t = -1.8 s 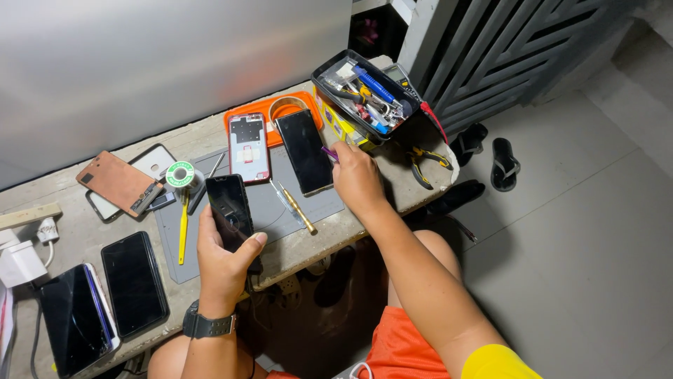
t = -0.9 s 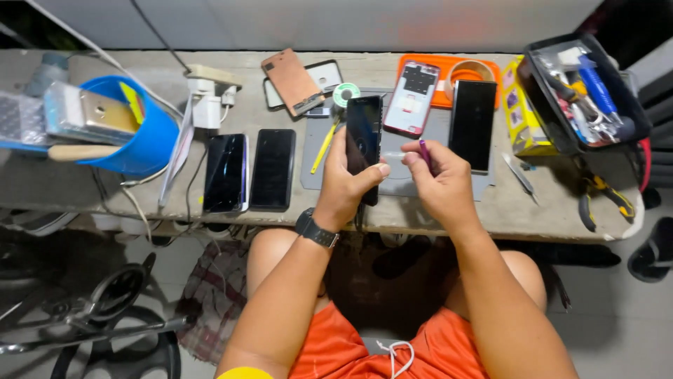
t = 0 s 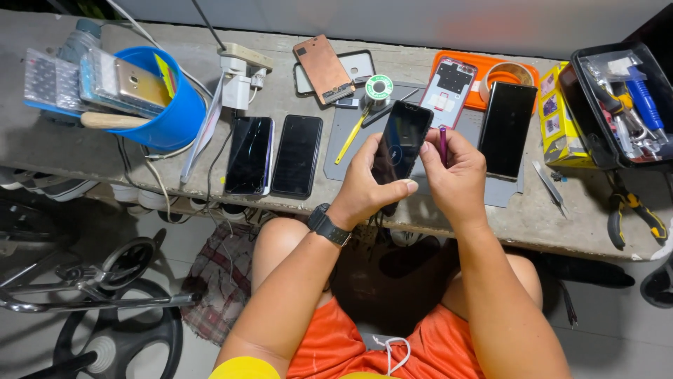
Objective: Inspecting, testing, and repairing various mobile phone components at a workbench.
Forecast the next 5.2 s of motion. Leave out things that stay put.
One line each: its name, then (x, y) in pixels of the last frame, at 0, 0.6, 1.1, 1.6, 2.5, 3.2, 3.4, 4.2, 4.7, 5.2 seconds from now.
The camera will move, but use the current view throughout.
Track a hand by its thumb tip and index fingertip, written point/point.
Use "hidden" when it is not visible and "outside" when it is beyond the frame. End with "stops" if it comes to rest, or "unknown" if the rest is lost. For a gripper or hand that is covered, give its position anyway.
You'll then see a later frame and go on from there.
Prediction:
black smartphone with charging icon: (401, 149) (389, 149) (374, 161) (382, 158) (381, 141) (390, 136) (391, 140) (395, 144) (395, 135) (381, 131)
purple-handled precision knife: (443, 145) (443, 129) (470, 134) (447, 142) (479, 152) (493, 147) (614, 115) (637, 103) stops
left hand: (413, 186)/(400, 138) (401, 186)/(392, 146) (375, 179)/(392, 156) (382, 182)/(398, 157) (399, 169)/(376, 139) (412, 163)/(383, 128) (407, 171)/(382, 134) (413, 173)/(390, 137) (411, 166)/(389, 131) (399, 162)/(377, 134)
right hand: (427, 144)/(424, 139) (436, 135)/(426, 126) (473, 130)/(475, 114) (448, 137)/(449, 124) (466, 150)/(468, 143) (479, 165)/(476, 149) (599, 141)/(619, 121) (602, 182)/(594, 174) (574, 179)/(569, 172) (553, 174)/(558, 175)

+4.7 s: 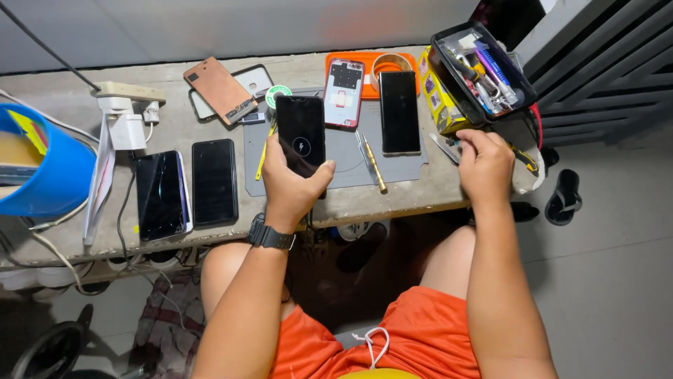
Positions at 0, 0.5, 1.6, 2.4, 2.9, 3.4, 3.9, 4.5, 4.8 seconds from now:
black smartphone with charging icon: (302, 138) (289, 137) (234, 149) (240, 133) (265, 130) (270, 129) (284, 126) (287, 138) (293, 143)
black-handled screwdriver: (291, 117) (291, 117) (291, 117) hidden hidden (314, 134) (326, 129) (508, 88) (501, 85)
left hand: (325, 162)/(295, 135) (313, 161)/(286, 140) (261, 171)/(228, 160) (270, 155)/(235, 141) (290, 154)/(255, 135) (294, 154)/(262, 135) (312, 152)/(277, 130) (318, 163)/(285, 145) (323, 167)/(292, 151)
right hand: (464, 140)/(459, 135) (450, 139)/(454, 139) (299, 160)/(292, 157) (301, 145)/(293, 135) (311, 146)/(315, 137) (313, 146)/(314, 133) (329, 146)/(328, 133) (522, 102)/(522, 89) (514, 92)/(511, 82)

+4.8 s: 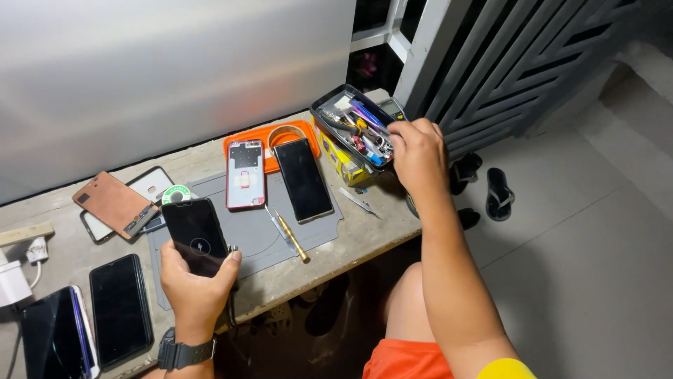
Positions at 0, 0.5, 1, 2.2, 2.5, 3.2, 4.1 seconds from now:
black smartphone with charging icon: (198, 240) (193, 238) (185, 231) (182, 245) stops
left hand: (236, 254)/(200, 248) (231, 250)/(194, 241) (221, 252)/(177, 238) (214, 263)/(181, 255) stops
right hand: (395, 136)/(390, 128) (346, 162)/(341, 156) (267, 234)/(256, 237) (206, 253)/(205, 262) (208, 250)/(205, 258) (207, 250)/(204, 258) (204, 255)/(202, 263)

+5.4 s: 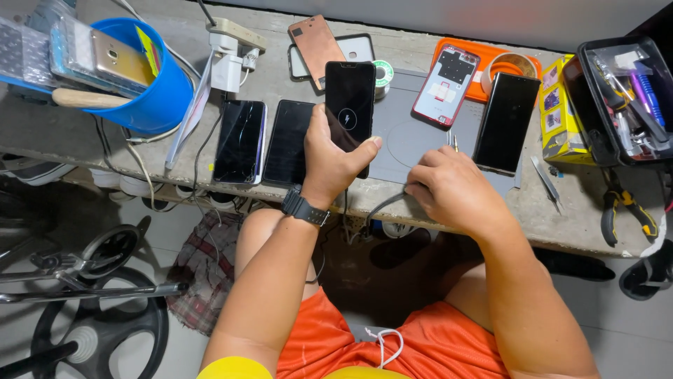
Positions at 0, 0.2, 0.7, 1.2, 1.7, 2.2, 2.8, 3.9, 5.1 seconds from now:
black smartphone with charging icon: (349, 108) (347, 109) (318, 117) (291, 117) (276, 119) (278, 118) (332, 117) (393, 138) (376, 150)
red phone back housing: (445, 85) (445, 85) (450, 88) (392, 145) stops
clear plastic bag with white label: hidden hidden hidden hidden hidden hidden hidden (606, 70) (404, 169)
left hand: (370, 141)/(343, 115) (370, 140)/(342, 115) (344, 143)/(316, 128) (316, 141)/(292, 127) (305, 141)/(278, 124) (308, 138)/(281, 121) (354, 147)/(330, 123) (410, 173)/(395, 145) (383, 193)/(382, 145)
right hand: (414, 189)/(414, 188) (424, 158)/(419, 150) (429, 122)/(430, 121) (370, 182)/(375, 185) (368, 129)/(364, 129) (355, 98)/(354, 87) (424, 116)/(427, 87) (615, 70)/(615, 71) (398, 160)/(400, 154)

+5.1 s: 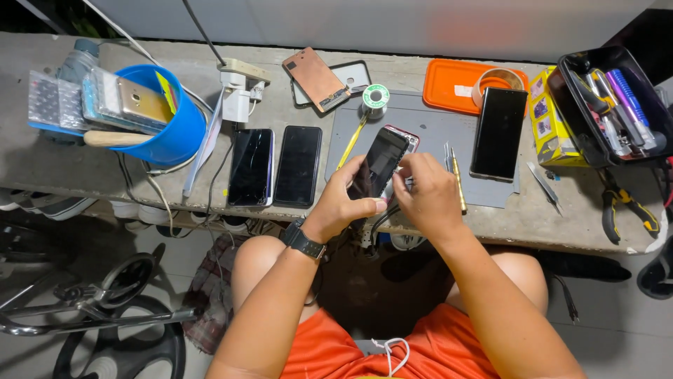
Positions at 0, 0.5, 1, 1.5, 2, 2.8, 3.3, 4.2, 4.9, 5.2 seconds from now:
black smartphone with charging icon: (377, 166) (378, 166) (382, 170) (368, 164) (358, 153) (407, 173) (428, 177) (423, 169) stops
clear plastic bag with white label: (406, 182) (413, 181) (413, 184) (425, 171) (422, 172) (442, 170) (454, 166) (477, 157) (462, 168) (456, 172)
left hand: (387, 206)/(383, 161) (387, 201)/(387, 159) (391, 207)/(390, 164) (383, 191)/(377, 169) (372, 185)/(368, 157) (411, 212)/(412, 163) (424, 217)/(425, 164) (426, 203)/(426, 163) stops
right hand: (399, 174)/(401, 168) (403, 172)/(400, 170) (406, 175)/(405, 179) (441, 155)/(438, 154) (429, 164)/(426, 164) (415, 164)/(414, 167) (430, 171)/(434, 172) (482, 159)/(466, 146) (449, 171)/(450, 166) (454, 166)/(454, 162)

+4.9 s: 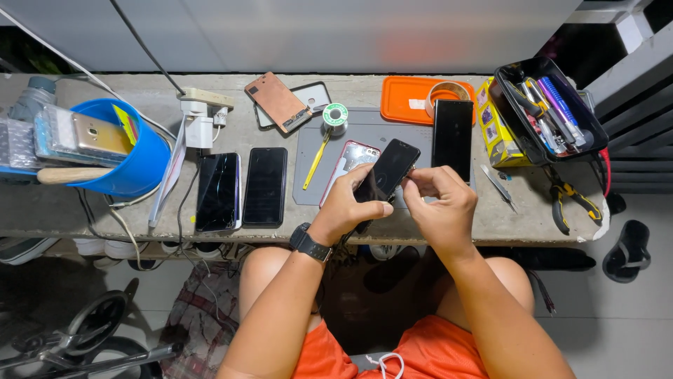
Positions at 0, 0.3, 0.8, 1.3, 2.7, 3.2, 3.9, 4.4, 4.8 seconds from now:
black smartphone with charging icon: (385, 177) (384, 177) (380, 174) (366, 168) (370, 175) (369, 174) (360, 172) stops
clear plastic bag with white label: (423, 174) (417, 179) (409, 187) (396, 185) (410, 162) (412, 161) (394, 174) (392, 168) (397, 168)
left hand: (393, 207)/(392, 170) (392, 210)/(391, 171) (389, 207)/(386, 165) (379, 199)/(380, 159) (364, 214)/(371, 191) (368, 214)/(372, 192) (362, 203)/(368, 190) stops
right hand: (410, 178)/(410, 173) (414, 173)/(413, 169) (406, 178)/(403, 186) (380, 188)/(386, 171) (424, 155)/(428, 140) (399, 167)/(401, 155) (410, 184)/(385, 168) (394, 176)/(393, 170) (384, 180)/(411, 147)

